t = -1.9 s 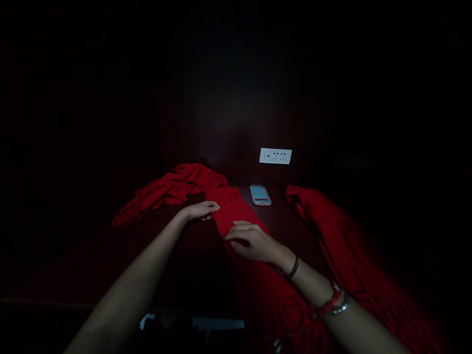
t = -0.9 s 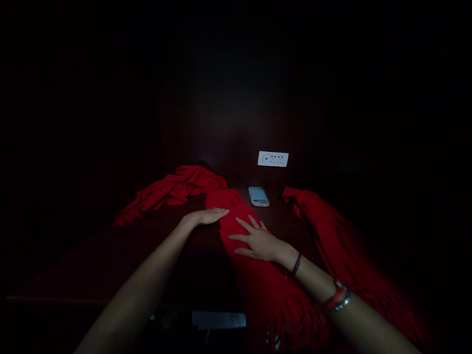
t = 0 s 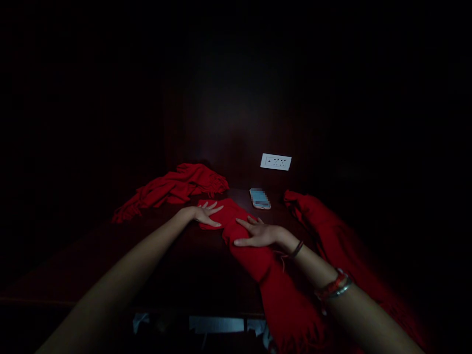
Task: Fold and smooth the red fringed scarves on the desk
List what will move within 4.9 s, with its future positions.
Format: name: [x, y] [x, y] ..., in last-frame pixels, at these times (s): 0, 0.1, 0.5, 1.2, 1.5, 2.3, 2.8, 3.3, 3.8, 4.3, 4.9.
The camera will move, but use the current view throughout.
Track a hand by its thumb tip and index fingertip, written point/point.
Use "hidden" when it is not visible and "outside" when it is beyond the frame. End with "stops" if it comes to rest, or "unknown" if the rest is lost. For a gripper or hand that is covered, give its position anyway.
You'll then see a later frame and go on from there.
red fringed scarf: [257, 262] [254, 256] [249, 254] [260, 255] [260, 256] [259, 255] [252, 259] [248, 259] [252, 258] [258, 266] [254, 282]
left hand: [220, 228]/[222, 207] [220, 229]/[222, 207] [213, 228]/[212, 206] [227, 246]/[224, 236] [234, 231]/[234, 228] [236, 223]/[230, 221] [223, 224]/[222, 221] [232, 226]/[229, 213] [227, 211]/[227, 201] [234, 228]/[239, 218] [229, 214]/[231, 213]
right hand: [234, 238]/[237, 217] [233, 214]/[235, 205] [228, 215]/[233, 210] [243, 262]/[241, 238] [256, 252]/[245, 236] [253, 261]/[250, 234] [256, 281]/[255, 245] [237, 253]/[248, 224] [270, 258]/[278, 235] [290, 264]/[285, 248] [286, 286]/[282, 254]

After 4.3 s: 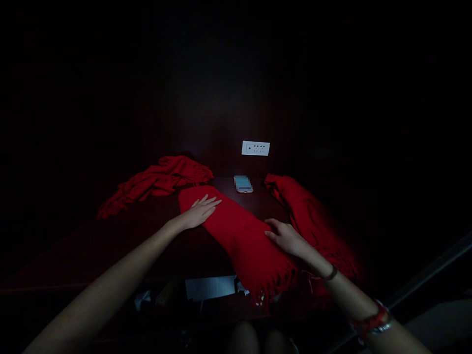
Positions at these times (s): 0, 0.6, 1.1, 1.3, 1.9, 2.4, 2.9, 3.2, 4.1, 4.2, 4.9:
red fringed scarf: [240, 238] [236, 250] [236, 249] [235, 248] [228, 249] [230, 247] [232, 248] [235, 251] [237, 252] [239, 251] [239, 247]
left hand: [217, 210]/[222, 202] [212, 199]/[215, 198] [223, 193]/[222, 197] [225, 191]/[223, 195] [203, 225]/[216, 209] [207, 219]/[215, 200] [210, 231]/[210, 218] [205, 215]/[207, 208] [226, 238]/[217, 207] [228, 232]/[216, 202] [209, 212]/[214, 209]
right hand: [266, 232]/[263, 222] [261, 248]/[259, 226] [259, 247]/[249, 222] [257, 246]/[249, 222] [244, 236]/[233, 234] [251, 234]/[244, 238] [248, 250]/[247, 227] [255, 252]/[248, 228] [234, 235]/[236, 216] [233, 220]/[234, 207] [224, 245]/[214, 233]

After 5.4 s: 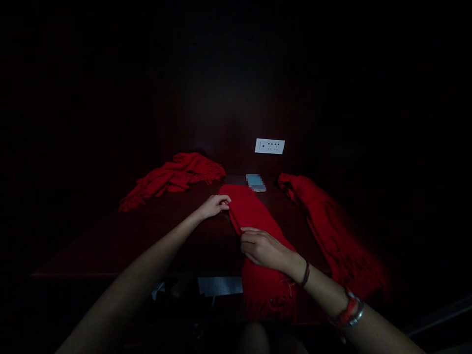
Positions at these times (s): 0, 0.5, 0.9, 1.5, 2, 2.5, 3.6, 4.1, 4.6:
red fringed scarf: [260, 244] [258, 246] [259, 245] [256, 243] [254, 238] [255, 240] [339, 193] [317, 199] [314, 210]
left hand: [228, 209]/[229, 207] [234, 203]/[238, 195] [231, 204]/[233, 194] [226, 198]/[220, 190] [217, 195]/[217, 192] [215, 190]/[214, 194] [286, 140]/[289, 127] [285, 160]/[287, 153] [283, 170]/[282, 166]
right hand: [242, 249]/[243, 256] [247, 226]/[253, 206] [256, 219]/[265, 206] unknown

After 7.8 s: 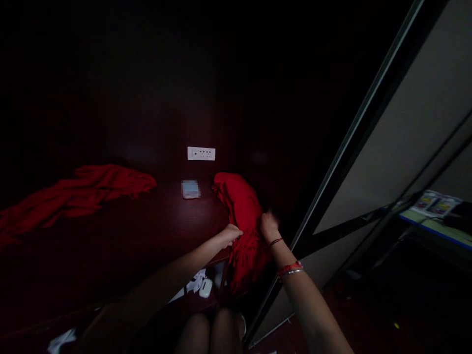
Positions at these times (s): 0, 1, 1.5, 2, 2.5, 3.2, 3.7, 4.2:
red fringed scarf: [246, 214] [242, 211] [235, 205] [235, 205] [235, 205] [235, 205] [241, 210] [240, 211]
left hand: [245, 235]/[241, 234] [221, 240]/[227, 229] [139, 215]/[145, 213] [139, 218]/[144, 215] [99, 214]/[101, 208] [112, 203]/[111, 192] [230, 206]/[229, 205] [230, 201]/[225, 194]
right hand: [266, 218]/[263, 218] [253, 218]/[255, 223] [180, 211]/[182, 213] [162, 216]/[164, 215] [157, 213]/[158, 211] [170, 193]/[171, 195] [263, 206]/[259, 206] [252, 202]/[251, 202]

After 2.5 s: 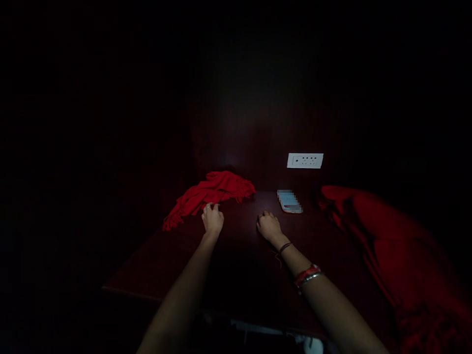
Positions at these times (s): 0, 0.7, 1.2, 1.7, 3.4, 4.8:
red fringed scarf: [398, 241] [398, 241] [412, 262] [401, 261] [428, 261] [428, 261]
red fringed scarf: [206, 192] [206, 192] [206, 192] [206, 192] [206, 192] [259, 200]
left hand: [219, 212]/[219, 206] [228, 205]/[228, 195] [366, 241]/[360, 238] [361, 231]/[347, 219] [215, 211]/[215, 203] [219, 208]/[214, 192]
right hand: [259, 222]/[259, 220] [275, 204]/[274, 206] [471, 268]/[447, 262] [420, 247]/[409, 245] [271, 216]/[267, 215] unknown

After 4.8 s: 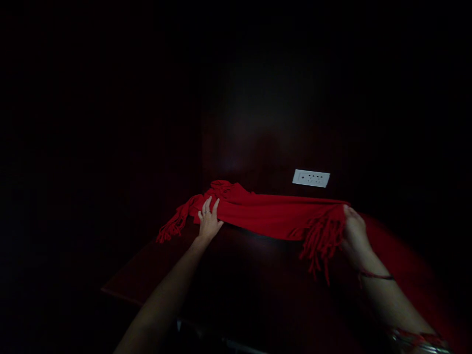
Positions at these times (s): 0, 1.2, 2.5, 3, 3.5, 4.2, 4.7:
red fringed scarf: [262, 213] [338, 245] hidden [279, 265] [256, 245] [264, 253] [281, 227]
left hand: [221, 216]/[218, 200] [249, 231]/[248, 215] [244, 221]/[240, 206] [251, 230]/[246, 215] [224, 216]/[226, 213] [250, 223]/[252, 222] [208, 211]/[206, 208]

